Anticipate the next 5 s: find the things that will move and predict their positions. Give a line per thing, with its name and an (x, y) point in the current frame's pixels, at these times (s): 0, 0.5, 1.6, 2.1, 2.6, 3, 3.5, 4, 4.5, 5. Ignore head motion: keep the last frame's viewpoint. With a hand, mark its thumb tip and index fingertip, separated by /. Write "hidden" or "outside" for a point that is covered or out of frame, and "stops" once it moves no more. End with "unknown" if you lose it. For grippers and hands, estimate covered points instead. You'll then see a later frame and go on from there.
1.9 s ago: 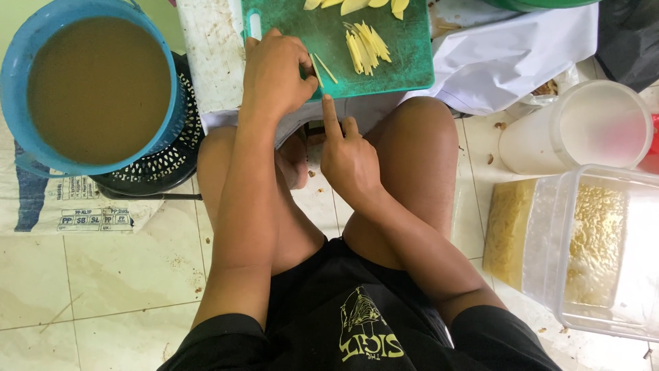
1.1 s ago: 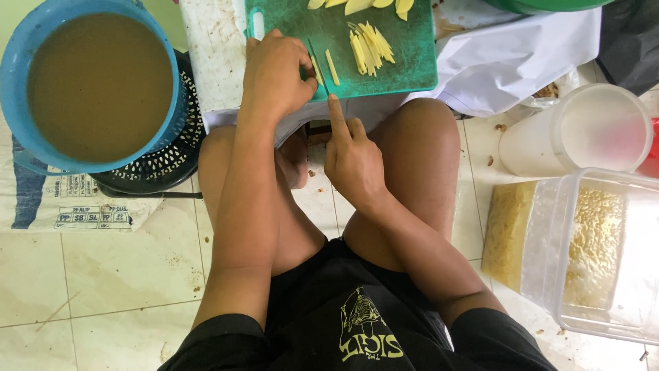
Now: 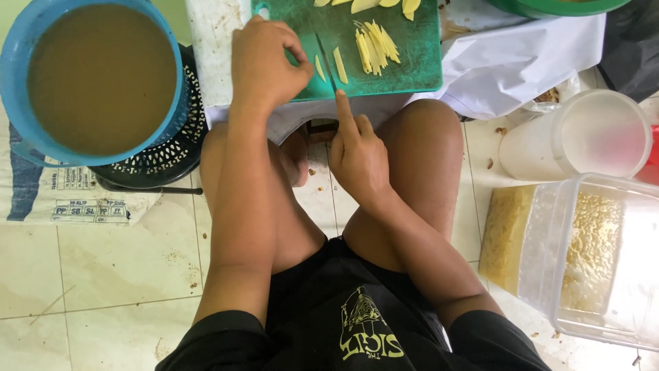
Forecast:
black-handled knife: (333, 79) (324, 83) (317, 91) (387, 64) (421, 52) (425, 53) (420, 54) (412, 56) (346, 78) (323, 75)
pile of yellow ginger strips: (376, 47) (376, 47) (376, 47) (392, 39) stops
long yellow ginger slice: hidden hidden hidden hidden hidden hidden hidden (315, 22) (314, 60) (316, 62)
left hand: (300, 63)/(299, 70) (286, 61)/(285, 68) (280, 43)/(281, 45) (282, 43)/(280, 39) (286, 45)/(283, 40) (318, 15)/(313, 5) (321, 2)/(317, 3) (304, 7)/outside (306, 47)/(308, 33) (301, 65)/(305, 69)
right hand: (345, 134)/(343, 94) (338, 136)/(334, 97) (342, 137)/(334, 100) (398, 109)/(395, 72) (418, 99)/(432, 58) (414, 101)/(438, 62) (409, 102)/(431, 61) (403, 102)/(425, 61) (358, 122)/(357, 84) (338, 131)/(332, 90)

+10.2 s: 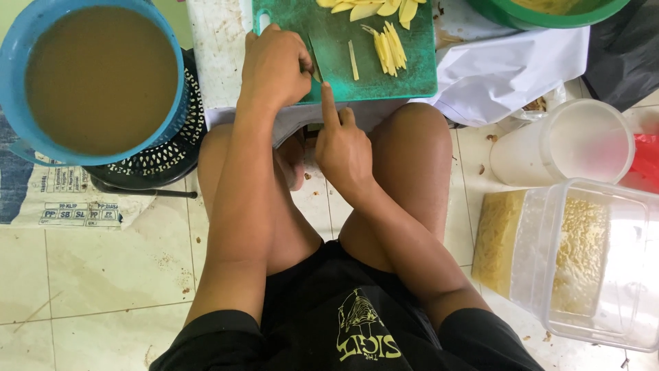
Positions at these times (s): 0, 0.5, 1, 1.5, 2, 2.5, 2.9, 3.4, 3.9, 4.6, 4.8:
black-handled knife: (320, 75) (343, 73) (318, 83) (318, 77) (327, 73) (341, 69) (318, 80) (319, 79) (334, 73) (323, 79) (318, 81)
left hand: (295, 73)/(303, 79) (295, 72)/(305, 80) (295, 72)/(304, 79) (295, 72)/(304, 78) (295, 71)/(304, 81) (294, 72)/(304, 81) (294, 74)/(303, 79) (295, 67)/(301, 74) (291, 63)/(300, 73) (280, 64)/(285, 69) (283, 63)/(286, 70)
right hand: (331, 130)/(330, 87) (348, 129)/(352, 85) (330, 136)/(328, 94) (328, 135)/(327, 89) (336, 129)/(336, 85) (346, 125)/(350, 82) (331, 134)/(327, 92) (329, 135)/(327, 91) (341, 128)/(344, 84) (338, 131)/(332, 90) (333, 133)/(328, 93)

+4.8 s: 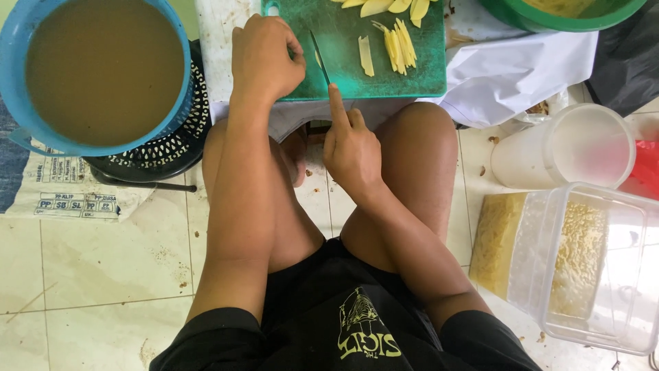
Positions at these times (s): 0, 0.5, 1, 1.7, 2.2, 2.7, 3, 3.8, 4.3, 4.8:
black-handled knife: (326, 75) (323, 71) (337, 70) (391, 66) (423, 59) (406, 68) (360, 77) (344, 76) (338, 75) (335, 67)
small yellow ginger slice: hidden hidden hidden hidden hidden (341, 19) (330, 62) stops
left hand: (290, 57)/(294, 63) (300, 61)/(307, 63) (299, 59)/(303, 65) (315, 54)/(320, 44) outside (333, 28)/(332, 28) (323, 67)/(325, 59) (321, 65)/(323, 67) (322, 65)/(323, 63) (320, 65)/(324, 61)
right hand: (340, 128)/(336, 88) (334, 124)/(332, 81) (348, 124)/(347, 82) (397, 116)/(400, 75) (419, 111)/(432, 71) (408, 118)/(417, 78) (369, 123)/(371, 85) (355, 127)/(354, 86) (349, 130)/(349, 88) (343, 122)/(345, 77)

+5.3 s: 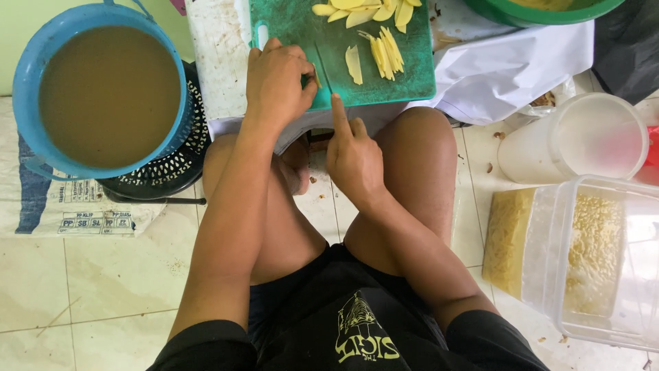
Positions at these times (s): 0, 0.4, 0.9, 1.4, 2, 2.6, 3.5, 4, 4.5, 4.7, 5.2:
black-handled knife: (329, 87) (323, 88) (321, 88) (339, 81) (322, 88) (339, 81) (322, 86) (319, 89) (325, 91) (347, 85) (371, 84)
small yellow ginger slice: (316, 76) (316, 76) (316, 77) (313, 78) (316, 77) (314, 76) (315, 74) (321, 74) (327, 73) (330, 73) hidden
left hand: (307, 78)/(308, 77) (306, 78)/(309, 74) (307, 76)/(308, 76) (302, 76)/(304, 84) (298, 82)/(298, 84) (303, 79)/(309, 81) (289, 76)/(295, 80) (287, 77)/(295, 82) (287, 77)/(294, 80) (289, 77)/(299, 73) (355, 94)/(360, 68)
right hand: (342, 138)/(338, 97) (335, 140)/(332, 99) (334, 142)/(331, 99) (348, 132)/(349, 91) (335, 141)/(331, 100) (349, 133)/(347, 91) (337, 137)/(331, 97) (334, 138)/(328, 99) (345, 141)/(337, 99) (363, 128)/(353, 92) (381, 126)/(367, 93)

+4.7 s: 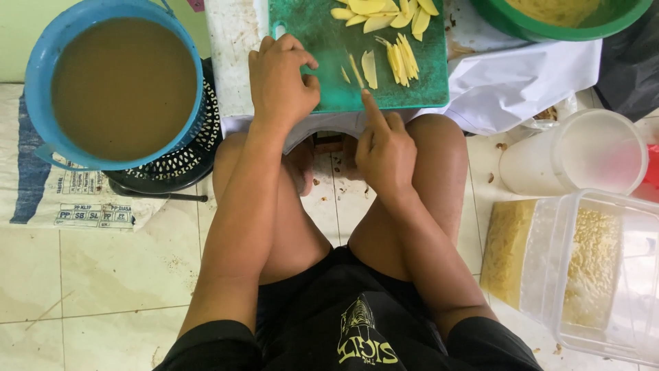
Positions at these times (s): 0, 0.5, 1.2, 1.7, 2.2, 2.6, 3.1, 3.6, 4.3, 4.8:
black-handled knife: (361, 87) (385, 87) (390, 90) (419, 88) (414, 89) (359, 99) (345, 97) (339, 93) (341, 93) (335, 94)
wide yellow ginger slice: hidden hidden hidden hidden (348, 8) (311, 63) (324, 82) (330, 85) stops
left hand: (303, 76)/(313, 73) (368, 96)/(374, 70) (344, 42)/(358, 18) (352, 23)/outside (342, 17)/(345, 14) (302, 59)/(295, 70) (315, 87)/(312, 71) (315, 87)/(318, 89) stops
right hand: (375, 130)/(367, 94) (393, 129)/(381, 96) (392, 132)/(393, 93) (414, 131)/(422, 93) (411, 131)/(418, 95) (372, 136)/(370, 101) (356, 136)/(356, 101) (356, 138)/(348, 102) (356, 139)/(350, 102) (351, 139)/(344, 104)

